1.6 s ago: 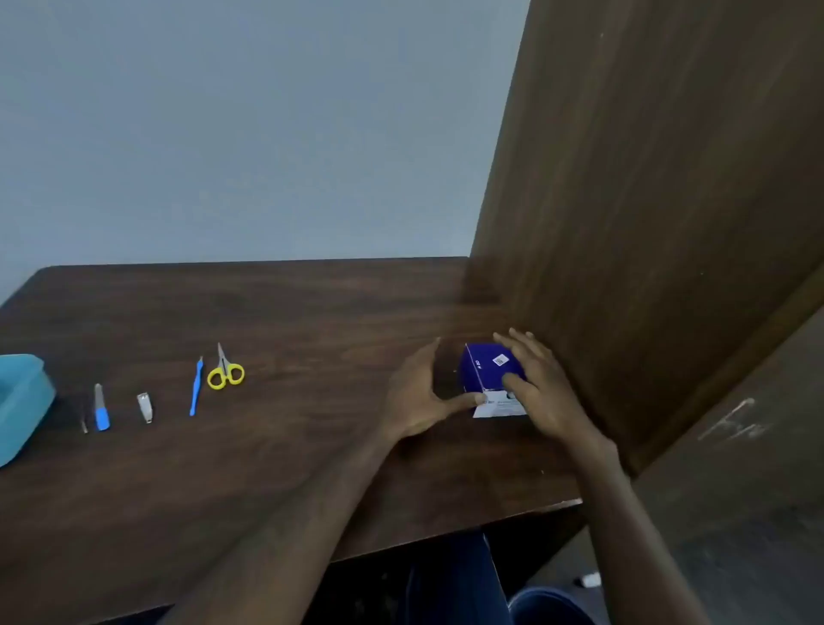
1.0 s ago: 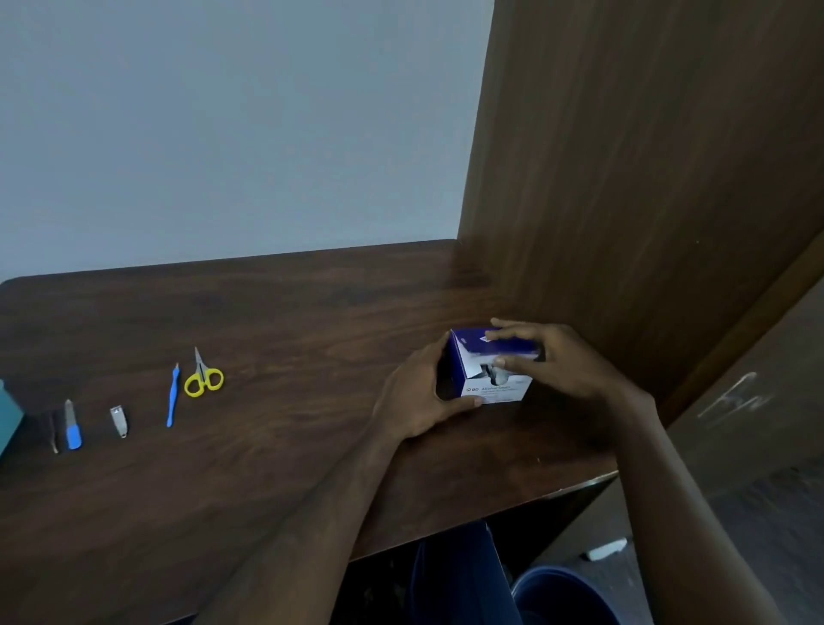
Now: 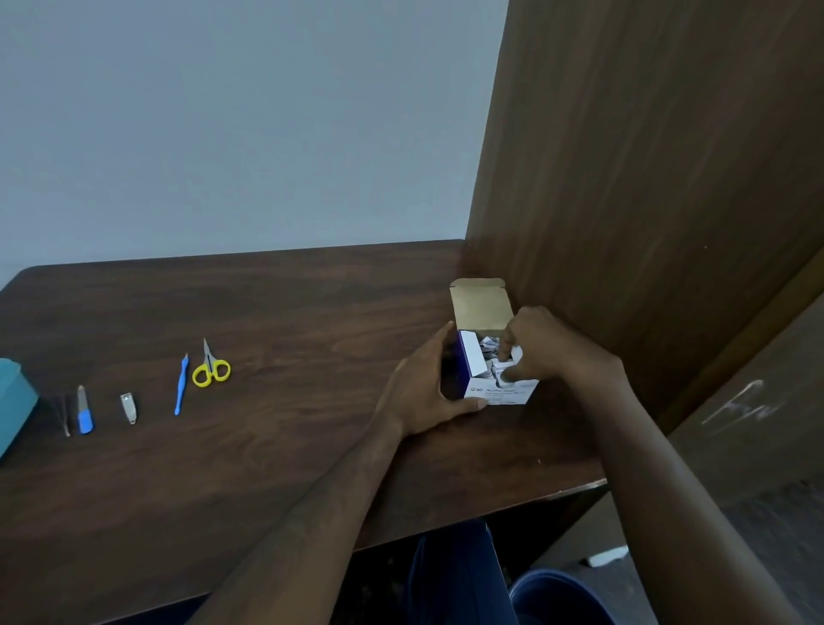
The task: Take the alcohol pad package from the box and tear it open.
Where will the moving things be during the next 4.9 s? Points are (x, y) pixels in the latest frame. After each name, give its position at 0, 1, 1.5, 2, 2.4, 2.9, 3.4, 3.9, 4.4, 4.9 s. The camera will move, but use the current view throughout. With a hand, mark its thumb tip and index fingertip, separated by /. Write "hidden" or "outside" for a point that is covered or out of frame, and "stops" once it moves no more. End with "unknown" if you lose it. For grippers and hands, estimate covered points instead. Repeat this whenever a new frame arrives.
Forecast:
alcohol pad package: (507, 362) (511, 302) (484, 286) (428, 312) (353, 366) (309, 328) (299, 316) (302, 322) stops
left hand: (486, 406)/(454, 321) (492, 395)/(461, 324) (491, 386)/(473, 327) (446, 370)/(445, 347) (240, 466)/(251, 465) (314, 341)/(287, 298) (306, 334)/(295, 303) (310, 336)/(300, 305) (297, 310)/(290, 296) (292, 310)/(298, 304)
right hand: (500, 380)/(502, 360) (516, 301)/(525, 304) (491, 284)/(500, 286) (436, 311)/(444, 313) (360, 364)/(361, 357) (317, 328)/(322, 332) (312, 308)/(307, 305) (314, 319)/(311, 318) stops

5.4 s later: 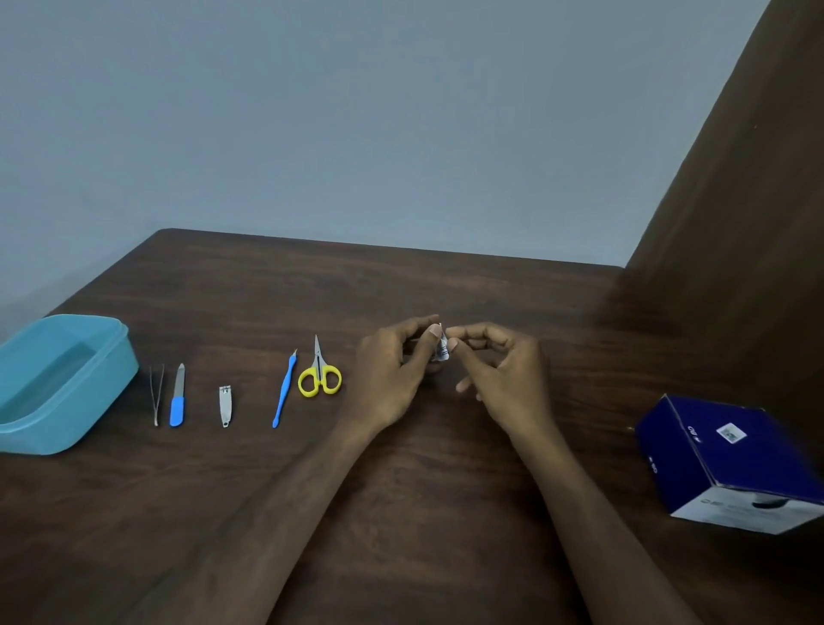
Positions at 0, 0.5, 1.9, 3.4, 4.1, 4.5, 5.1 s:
alcohol pad package: (442, 343) (442, 346) (446, 341) (446, 335) (440, 330) (450, 334) (495, 365)
left hand: (434, 325)/(440, 317) (432, 338)/(435, 321) (437, 327)/(436, 315) (427, 309)/(436, 321) (427, 306)/(436, 318) (437, 316)/(445, 326) (483, 354)/(482, 334)
right hand: (452, 337)/(453, 333) (459, 348)/(458, 343) (456, 349)/(463, 350) (453, 343)/(452, 344) (457, 338)/(445, 338) (451, 338)/(463, 347) (524, 309)/(532, 306)

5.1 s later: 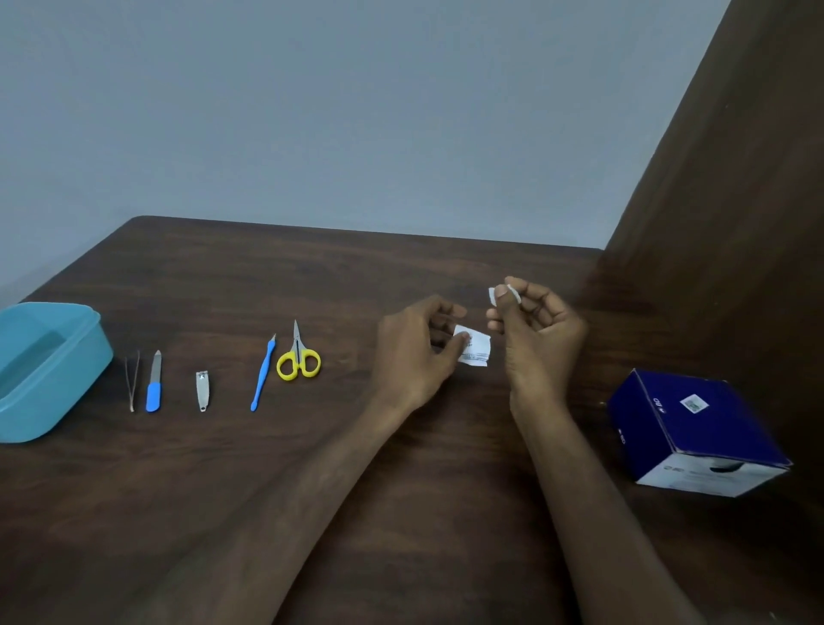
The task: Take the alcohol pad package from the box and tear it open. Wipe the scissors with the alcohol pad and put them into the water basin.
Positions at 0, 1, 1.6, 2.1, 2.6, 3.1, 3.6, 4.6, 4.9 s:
alcohol pad package: (472, 345) (504, 340) (522, 400) (481, 302) (496, 337) stops
white alcohol pad: (502, 294) (519, 303) (547, 293) (532, 300) (522, 300) (359, 330) (381, 321) (425, 303) (422, 306)
yellow-handled scissors: (297, 354) (297, 354) (297, 354) (297, 354) (297, 354) (297, 354) (298, 362) (379, 291) (377, 292)
left hand: (461, 335)/(459, 315) (506, 340)/(490, 331) (528, 401)/(512, 365) (468, 307)/(476, 296) (468, 307)/(478, 296) (288, 306)/(288, 312) (274, 292)/(272, 303) (367, 299)/(373, 304) (353, 298)/(365, 305)
right hand: (500, 289)/(508, 286) (519, 306)/(524, 295) (549, 295)/(555, 286) (535, 300)/(541, 293) (528, 302)/(535, 293) (353, 332)/(355, 319) (318, 353)/(316, 350) (398, 293)/(401, 294) (395, 299)/(397, 300)

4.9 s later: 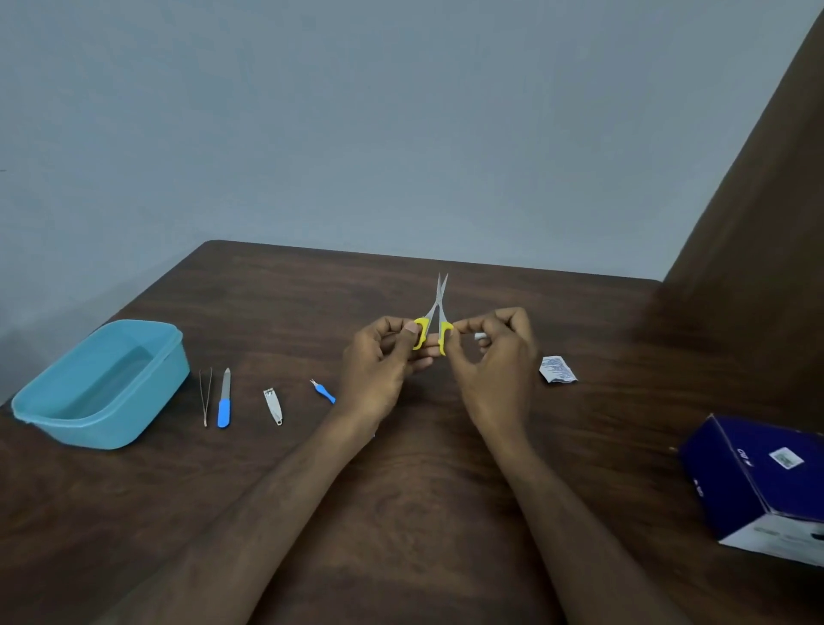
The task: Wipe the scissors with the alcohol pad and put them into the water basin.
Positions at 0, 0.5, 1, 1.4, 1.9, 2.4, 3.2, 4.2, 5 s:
white alcohol pad: (480, 336) (476, 332) (471, 328) (465, 332) (487, 318) (474, 312) (489, 313) (480, 325) (488, 318)
yellow-handled scissors: (436, 321) (438, 326) (424, 318) (375, 304) (466, 334) (464, 333) (465, 340) (466, 345) (460, 329)
left hand: (412, 326)/(421, 333) (419, 328)/(428, 335) (410, 319)/(414, 330) (357, 301)/(364, 311) (451, 331)/(461, 335) (449, 327)/(462, 333) (450, 327)/(461, 340) (452, 329)/(461, 343) (444, 327)/(458, 336)
right hand: (453, 329)/(455, 330) (458, 345)/(454, 339) (470, 332)/(475, 321) (468, 335)/(471, 327) (488, 324)/(491, 313) (486, 321)/(482, 310) (500, 324)/(498, 324) (486, 332)/(486, 336) (464, 351)/(465, 350)

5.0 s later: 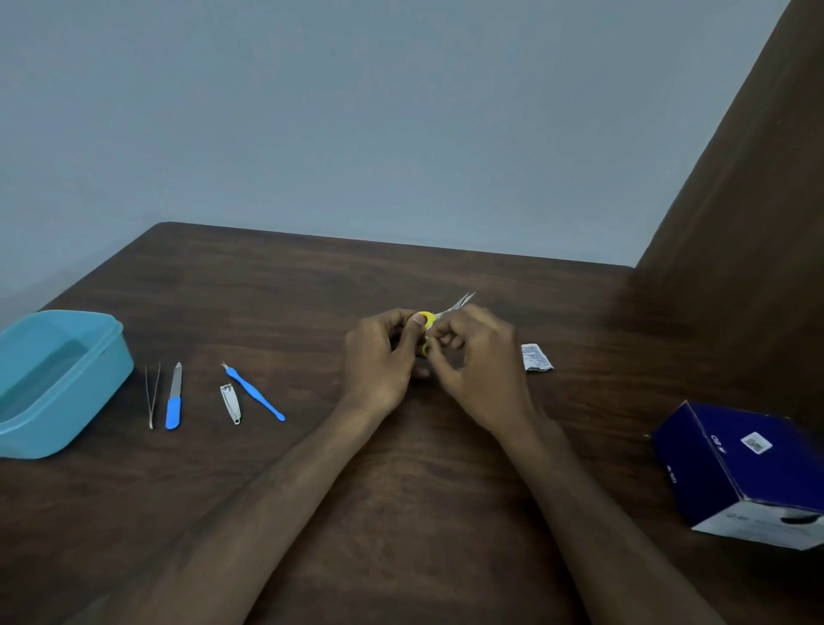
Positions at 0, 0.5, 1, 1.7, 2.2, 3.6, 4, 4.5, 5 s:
white alcohol pad: (463, 304) (468, 300) (461, 304) (438, 310) (446, 306) (434, 320) (457, 305) (437, 303) (439, 302)
yellow-handled scissors: (434, 317) (438, 330) (441, 332) (435, 323) (452, 330) (418, 309) (418, 308) (430, 321) (433, 322)
left hand: (417, 315)/(432, 324) (425, 316)/(436, 330) (428, 317)/(439, 333) (425, 317)/(445, 323) (442, 328)/(446, 333) (410, 308)/(413, 308) (407, 306)/(410, 308) (426, 317)/(430, 319) (429, 316)/(431, 320)
right hand: (438, 339)/(439, 339) (476, 308)/(475, 314) (467, 313)/(466, 321) (445, 319)/(446, 321) (454, 314)/(456, 314) (444, 322)/(447, 322) (466, 309)/(468, 313) (445, 312)/(448, 319) (446, 312)/(448, 317)

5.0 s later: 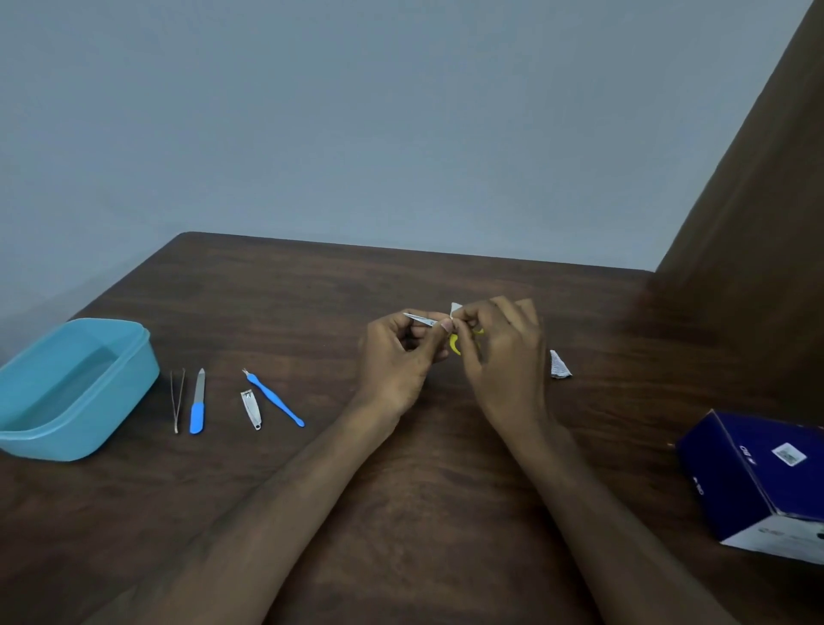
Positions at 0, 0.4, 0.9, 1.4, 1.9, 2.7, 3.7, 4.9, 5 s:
white alcohol pad: (456, 308) (464, 303) (461, 316) (453, 325) (457, 312) (440, 323) (514, 297) (498, 304) (505, 301)
yellow-handled scissors: (449, 329) (448, 328) (446, 322) (441, 328) (442, 324) (434, 320) (474, 312) (479, 323) (481, 322)
left hand: (445, 323)/(447, 327) (443, 322)/(445, 324) (441, 317)/(442, 318) (437, 322)/(435, 326) (431, 315)/(435, 318) (425, 315)/(427, 318) (440, 320)/(446, 333) stops
right hand: (463, 318)/(464, 323) (468, 312)/(474, 318) (467, 314)/(469, 319) (457, 321)/(453, 326) (470, 321)/(473, 326) (446, 334)/(447, 339) (515, 296)/(515, 307) (510, 307)/(508, 310) (522, 305)/(517, 307)

